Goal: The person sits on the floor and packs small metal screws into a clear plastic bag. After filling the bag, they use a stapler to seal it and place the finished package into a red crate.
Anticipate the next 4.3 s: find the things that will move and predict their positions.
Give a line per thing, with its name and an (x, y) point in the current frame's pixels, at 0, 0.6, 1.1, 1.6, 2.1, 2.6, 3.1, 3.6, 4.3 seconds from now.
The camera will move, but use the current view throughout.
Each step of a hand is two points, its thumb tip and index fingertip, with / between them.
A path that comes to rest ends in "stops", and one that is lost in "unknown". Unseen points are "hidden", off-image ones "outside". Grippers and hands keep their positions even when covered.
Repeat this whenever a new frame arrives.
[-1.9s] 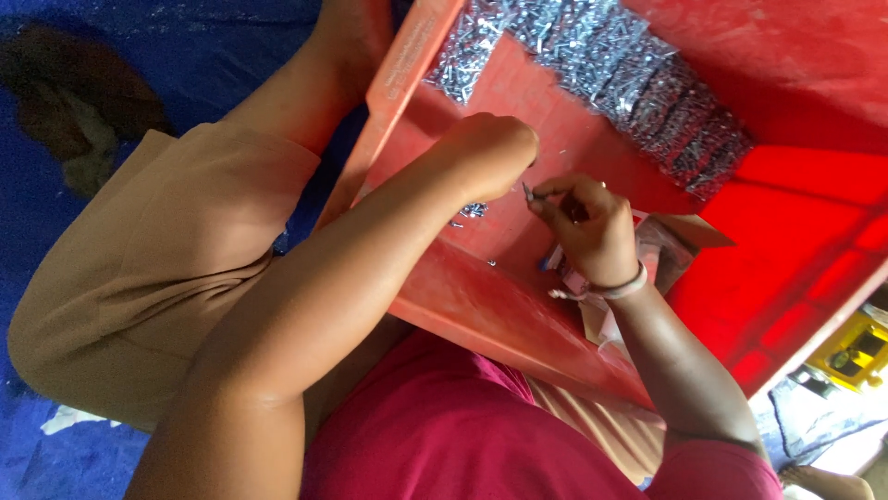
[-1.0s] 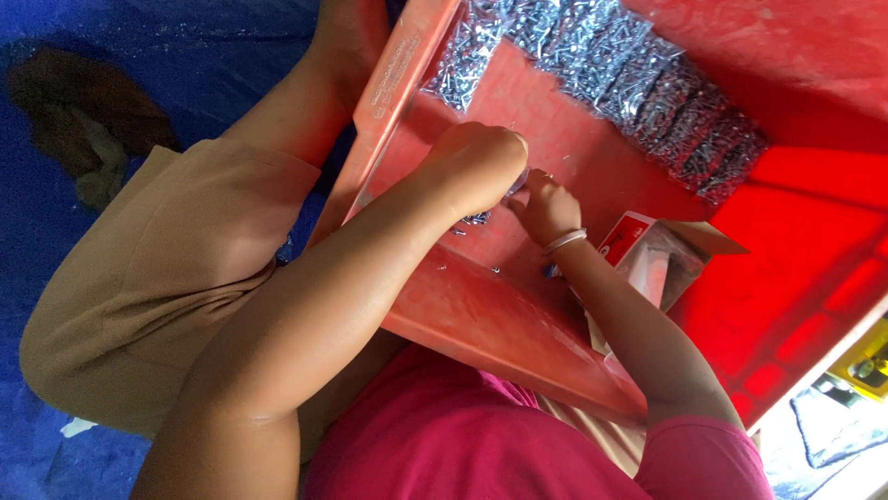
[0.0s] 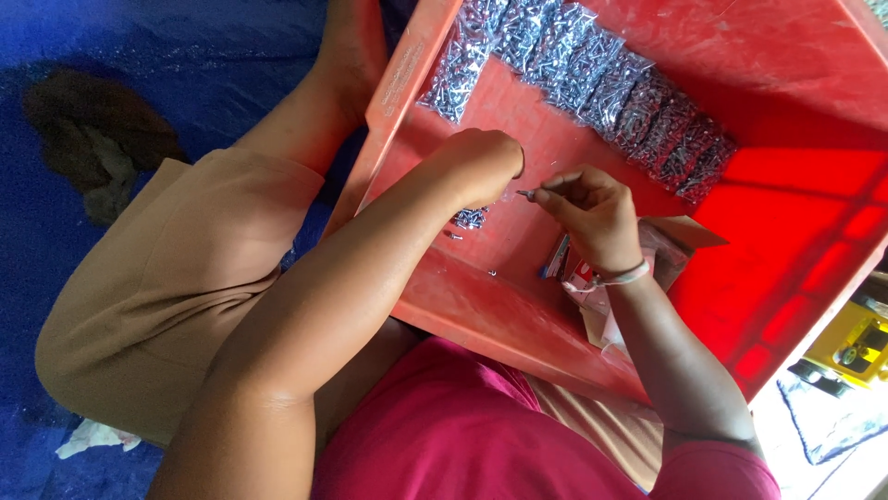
small clear plastic bag: (508, 192) (509, 190) (503, 182) (499, 181) (499, 182) (505, 192) (495, 178) (501, 174) (502, 183)
left hand: (489, 191)/(499, 183) (495, 191)/(506, 177) (484, 185)/(492, 178) (479, 174)/(488, 180) (482, 183)/(494, 177) (492, 191)/(502, 183) (486, 173)/(491, 165) (477, 174)/(485, 172) (479, 180)/(491, 173)
right hand: (534, 195)/(546, 187) (519, 180)/(528, 174) (542, 162)/(552, 160) (491, 203)/(499, 204) (521, 200)/(516, 191) (516, 191)/(519, 182) (520, 172)/(513, 159) (502, 189)/(505, 183) (527, 182)/(520, 172)

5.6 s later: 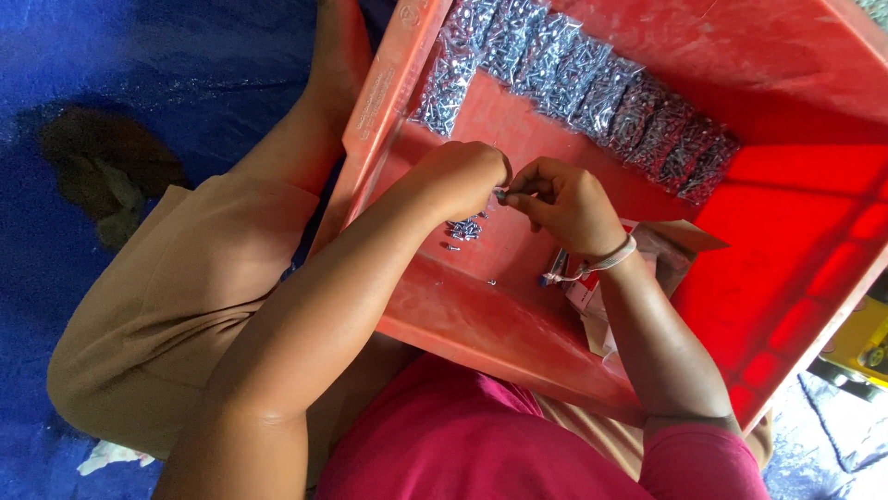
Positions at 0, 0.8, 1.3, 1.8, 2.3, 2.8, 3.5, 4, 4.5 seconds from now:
right hand: (512, 202)/(511, 190) (483, 228)/(486, 222) (509, 202)/(506, 190) (498, 208)/(498, 188) (488, 215)/(495, 222) (488, 211)/(496, 211) (520, 200)/(519, 202) (488, 212)/(494, 212) (529, 193)/(542, 187)

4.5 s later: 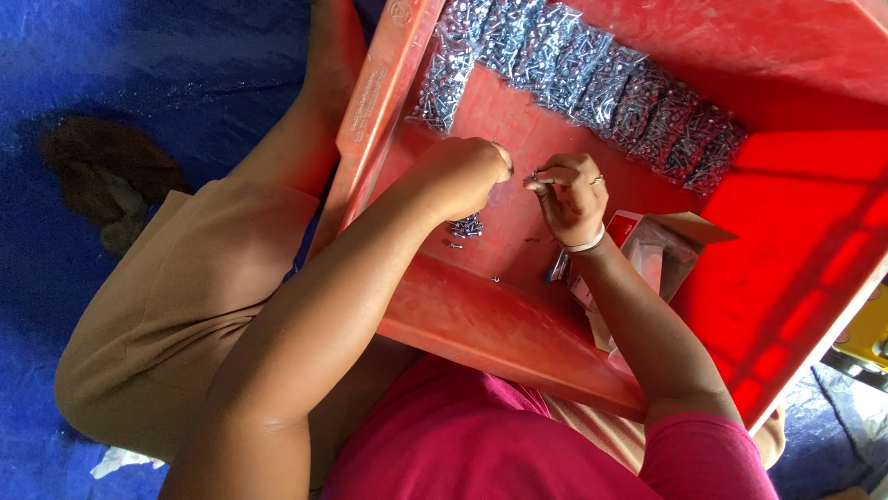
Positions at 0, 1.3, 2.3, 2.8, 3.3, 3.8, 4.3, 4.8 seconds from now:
small clear plastic bag: (497, 192) (492, 196) (492, 197) (493, 199) (491, 205) (495, 201) (491, 203) (493, 209)
left hand: (476, 187)/(488, 190) (475, 182)/(489, 194) (480, 195)/(479, 201) (480, 200)/(481, 202) (483, 212)/(482, 214) (476, 199)/(481, 193) (476, 205)/(500, 196) (479, 206)/(496, 209)
right hand: (526, 183)/(538, 177) (524, 172)/(527, 170) (507, 200)/(497, 199) (505, 203)/(499, 205) (506, 206)/(503, 209) (505, 209)/(508, 218) (499, 214)/(502, 222) (500, 216)/(506, 220)

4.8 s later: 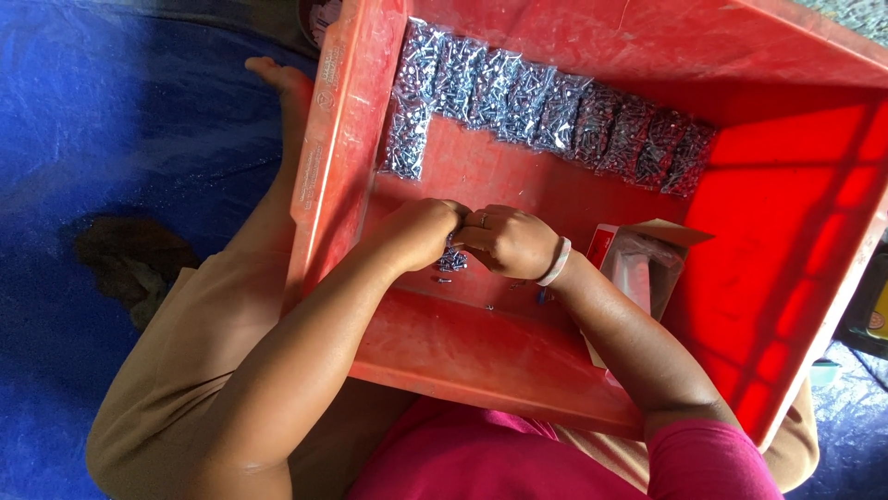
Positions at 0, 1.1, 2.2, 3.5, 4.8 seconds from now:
left hand: (438, 238)/(458, 238) (443, 223)/(475, 212) (450, 219)/(475, 210) (462, 215)/(478, 205) (449, 223)/(470, 212)
right hand: (462, 244)/(467, 247) (470, 242)/(475, 231) (471, 248)/(485, 252) (433, 289)/(428, 256) (452, 286)/(452, 271)

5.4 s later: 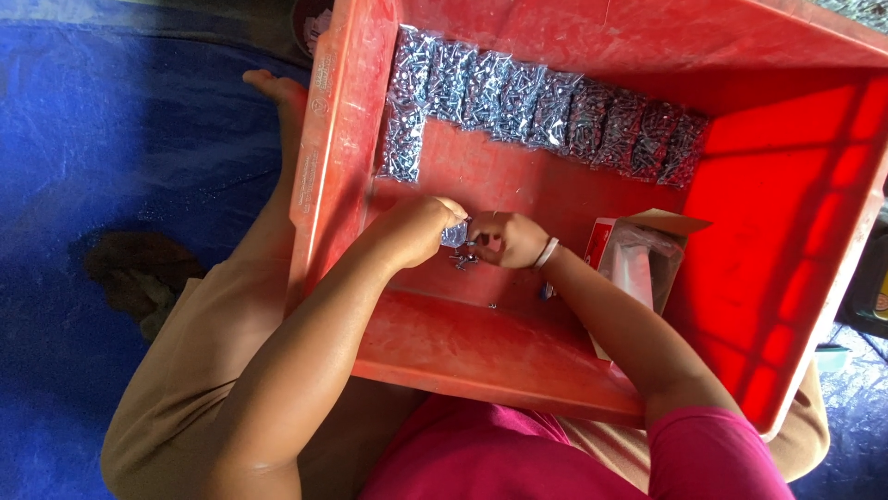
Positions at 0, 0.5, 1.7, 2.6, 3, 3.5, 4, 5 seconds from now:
small clear plastic bag: (454, 233) (474, 231) (472, 233) (467, 232) (473, 226) (469, 229) stops
bunch of small metal screws: (465, 257) (465, 257) (465, 257) (465, 257) (465, 257) (465, 257) (478, 247) (491, 234)
left hand: (450, 224)/(474, 211) (452, 231)/(476, 233) (461, 236)/(474, 244) (445, 227)/(470, 226) (449, 226)/(472, 227) (443, 230)/(456, 235) (447, 228)/(472, 227) (445, 230)/(469, 229)
right hand: (469, 250)/(468, 242) (498, 230)/(495, 220) (477, 254)/(475, 242) (506, 237)/(496, 229) (502, 238)/(492, 229) (485, 233)/(478, 219) (481, 258)/(481, 246) (486, 249)/(486, 239)

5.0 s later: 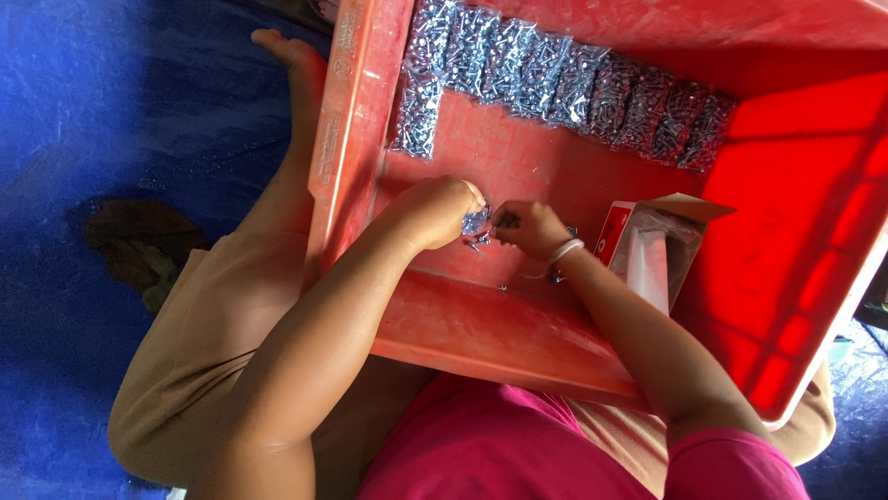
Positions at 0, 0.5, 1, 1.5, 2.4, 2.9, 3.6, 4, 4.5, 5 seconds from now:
small metal screw: hidden hidden hidden (470, 240) (470, 240) (470, 240) (470, 240) (470, 240) (465, 240) (493, 211)
right hand: (492, 235)/(492, 225) (487, 228)/(481, 209) (491, 244)/(485, 230) (501, 224)/(501, 214) (489, 223)/(489, 214) (494, 233)/(492, 231) (486, 226)/(489, 211) (476, 251)/(481, 239) (475, 248)/(465, 239) (498, 215)/(502, 213)

